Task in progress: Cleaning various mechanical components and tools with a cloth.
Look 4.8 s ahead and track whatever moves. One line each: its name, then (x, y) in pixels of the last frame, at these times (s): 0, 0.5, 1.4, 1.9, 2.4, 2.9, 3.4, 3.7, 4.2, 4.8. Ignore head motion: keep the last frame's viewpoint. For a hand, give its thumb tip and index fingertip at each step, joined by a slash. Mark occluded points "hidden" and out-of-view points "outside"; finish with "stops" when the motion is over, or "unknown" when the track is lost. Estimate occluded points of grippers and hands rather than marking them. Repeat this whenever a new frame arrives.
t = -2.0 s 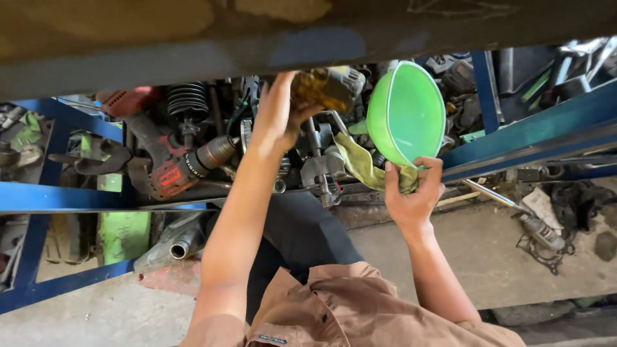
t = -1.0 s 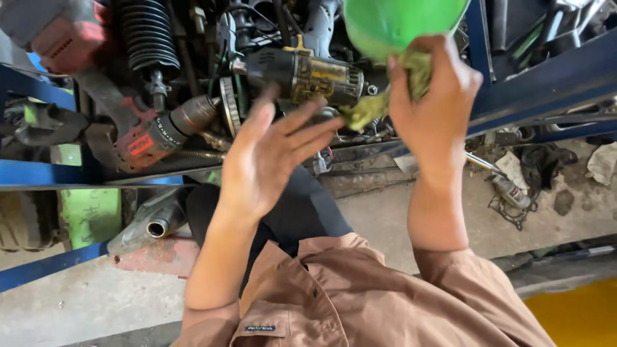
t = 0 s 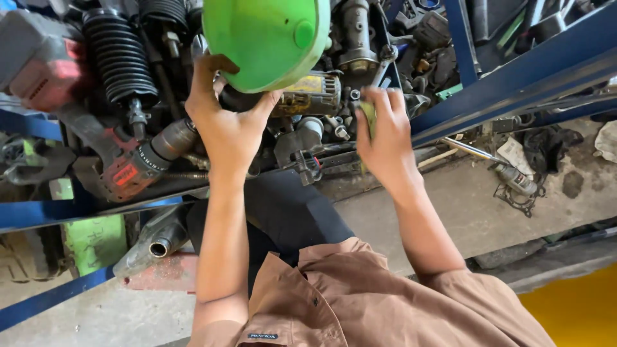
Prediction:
green plastic funnel: (265, 40) (259, 21) (219, 8) (195, 10) outside (210, 33) stops
yellow-green cloth rag: (367, 116) (365, 111) (361, 97) (358, 93) (357, 88) (357, 72) (347, 65) (344, 66) (346, 68) (346, 71)
left hand: (279, 84)/(240, 62) (282, 67)/(234, 49) (235, 34)/(187, 20) (226, 66)/(177, 49) (233, 71)/(182, 25) (232, 71)/(185, 30) (223, 65)/(184, 37) (219, 61)/(180, 37) (217, 65)/(179, 36) (221, 64)/(184, 40)
right hand: (361, 113)/(364, 93) (347, 28)/(377, 20) (336, 29)/(371, 28) (336, 31)/(370, 26) (340, 25)/(369, 22) outside (328, 1)/outside outside outside outside

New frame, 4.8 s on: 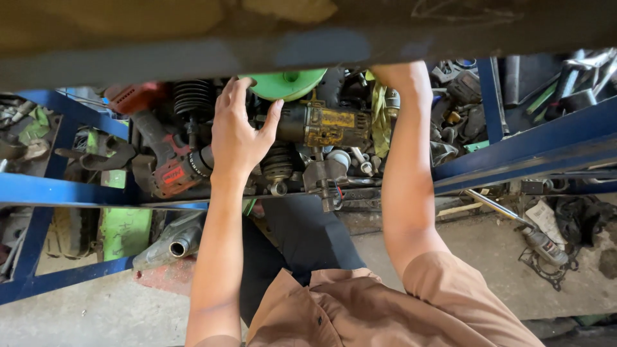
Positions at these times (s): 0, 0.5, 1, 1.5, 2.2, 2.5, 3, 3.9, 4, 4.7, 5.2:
yellow-green cloth rag: (380, 116) (368, 102) (385, 94) (395, 251) (210, 300) (231, 317) (214, 301) (130, 306) (129, 298) outside (142, 343)
T-handle screw tool with metal plate: hidden (368, 51) (408, 33) (373, 219) (246, 320) (220, 346) outside outside outside outside outside
left hand: (279, 102)/(252, 80) (274, 101)/(244, 80) (276, 111)/(243, 82) (322, 283)/(288, 193) (240, 318)/(256, 308) (197, 335)/(224, 331) outside outside outside outside outside
right hand: (366, 50)/(367, 41) (348, 56)/(366, 43) (402, 34)/(428, 9) (413, 239)/(420, 174) (224, 296)/(229, 278) (238, 336)/(243, 320) (216, 301)/(207, 290) (111, 287)/(128, 297) (106, 281)/(126, 292) outside (108, 327)/(125, 343)

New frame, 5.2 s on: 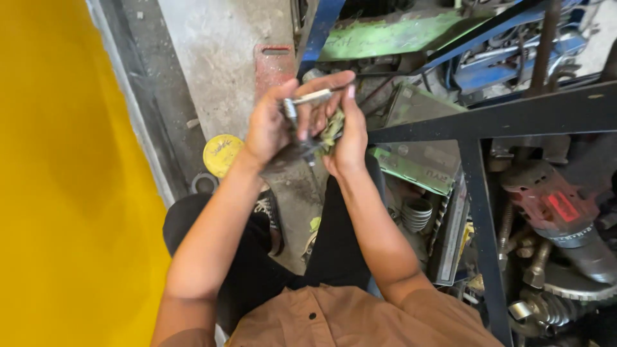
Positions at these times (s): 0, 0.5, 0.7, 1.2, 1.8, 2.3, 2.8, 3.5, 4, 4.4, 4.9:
yellow-green cloth rag: (333, 130) (312, 127) (329, 125) (372, 106) (334, 174) (331, 131) (346, 144) (273, 129) (290, 133) (307, 133) (293, 100)
T-handle screw tool with metal plate: (301, 135) (292, 131) (300, 133) (311, 116) (330, 110) (319, 107) (290, 106) (300, 95) (290, 97) (285, 101) (266, 114)
left hand: (290, 81)/(344, 86) (282, 91)/(337, 71) (284, 74)/(325, 109) (272, 62)/(308, 106) (320, 83)/(328, 129) (317, 86)/(319, 118) (243, 66)/(286, 101) (251, 66)/(269, 95) (247, 64)/(263, 91) (250, 68)/(261, 92) (234, 69)/(247, 98)
right hand: (354, 89)/(332, 110) (314, 128)/(299, 110) (346, 122)/(325, 127) (401, 76)/(402, 64) (334, 181)/(332, 165) (341, 142)/(336, 121) (351, 150)/(349, 136) (278, 134)/(273, 117) (286, 138)/(289, 126) (295, 128)/(300, 119) (298, 101)/(295, 90)

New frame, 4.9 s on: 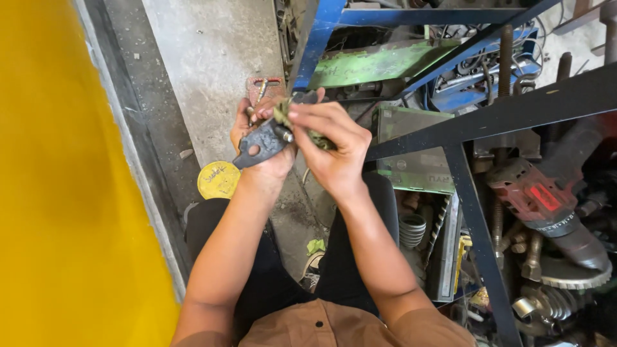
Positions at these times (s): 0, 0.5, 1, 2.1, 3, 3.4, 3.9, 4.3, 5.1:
yellow-green cloth rag: (294, 120) (280, 127) (295, 137) (340, 162) (352, 145) (356, 166) (351, 150) (360, 156) (345, 146)
T-handle screw tool with metal plate: (268, 135) (277, 137) (287, 127) (322, 169) (328, 192) (327, 197) (323, 176) (336, 184) (317, 162)
left hand: (239, 95)/(251, 120) (258, 90)/(272, 116) (234, 95)/(267, 125) (312, 109)/(334, 130) (357, 170)/(359, 175) (360, 195)/(364, 137) (325, 108)/(345, 123) (353, 125)/(366, 144) (273, 105)/(343, 97)
right hand: (298, 121)/(297, 111) (301, 134)/(300, 118) (301, 150)/(302, 135) (334, 138)/(337, 130) (365, 144)/(357, 131) (348, 179)/(350, 162) (364, 166)/(353, 147) (348, 152)/(344, 151) (334, 167)/(332, 155)

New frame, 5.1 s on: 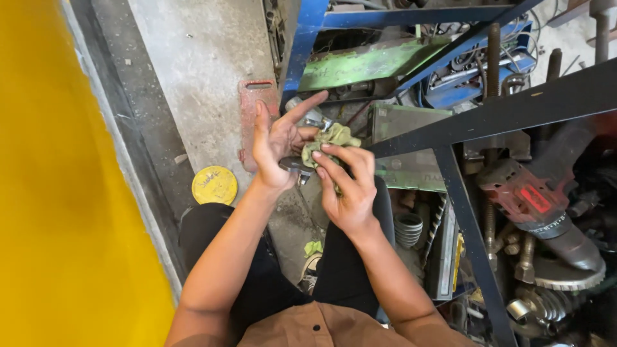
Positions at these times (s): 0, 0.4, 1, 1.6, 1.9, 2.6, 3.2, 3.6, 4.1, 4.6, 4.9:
yellow-green cloth rag: (330, 145) (331, 133) (363, 161) (505, 251) outside outside hidden hidden hidden outside outside
T-handle screw tool with metal plate: (303, 162) (309, 149) (352, 192) (532, 281) (541, 338) outside outside (596, 336) (587, 310) hidden hidden
left hand: (253, 108)/(326, 95) (249, 133)/(321, 104) (311, 212)/(352, 148) (514, 267)/(546, 233) (530, 336)/(547, 304) outside (594, 338)/outside (563, 303)/(593, 300) (555, 290)/(576, 293) (558, 283)/(576, 286) (559, 271)/(576, 273)
right hand: (320, 167)/(317, 155) (330, 148)/(327, 135) (382, 177)/(379, 164) (509, 295)/(477, 295) outside outside outside (595, 335)/(578, 343) (584, 310)/(615, 321) (603, 313)/outside (616, 343)/outside

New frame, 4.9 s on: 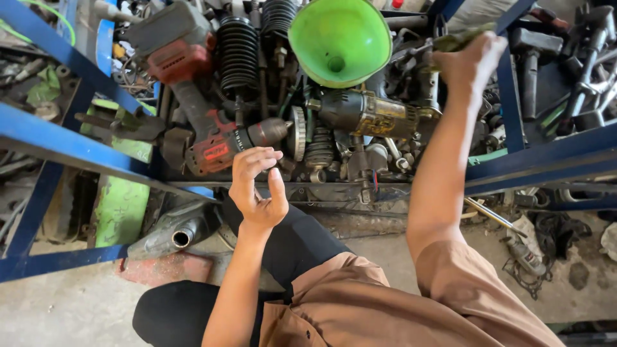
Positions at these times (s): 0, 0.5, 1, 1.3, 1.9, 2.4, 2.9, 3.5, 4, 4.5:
yellow-green cloth rag: (458, 40) (226, 229) (139, 310) outside outside (126, 323) (117, 285) (129, 254) (136, 271) (159, 284)
shiny metal socket: hidden (207, 239) (116, 311) (110, 340) (85, 333) (117, 297) (128, 268) (113, 288) (119, 287) (123, 291)
left hand: (273, 166)/(271, 161) (192, 243)/(207, 199) (97, 331)/(115, 289) outside/(102, 319) outside/(76, 318) (100, 308)/(83, 286) (131, 281)/(137, 278) (92, 312)/(113, 279) (108, 308)/(94, 289) (114, 305)/(95, 286)
right hand: (436, 51)/(483, 37) (229, 259)/(207, 209) (146, 305)/(119, 316) (143, 343)/outside (128, 341)/(110, 345) (146, 318)/(129, 323) (129, 288)/(119, 292) (134, 254)/(132, 240) (154, 276)/(134, 281) (155, 293)/(144, 287)

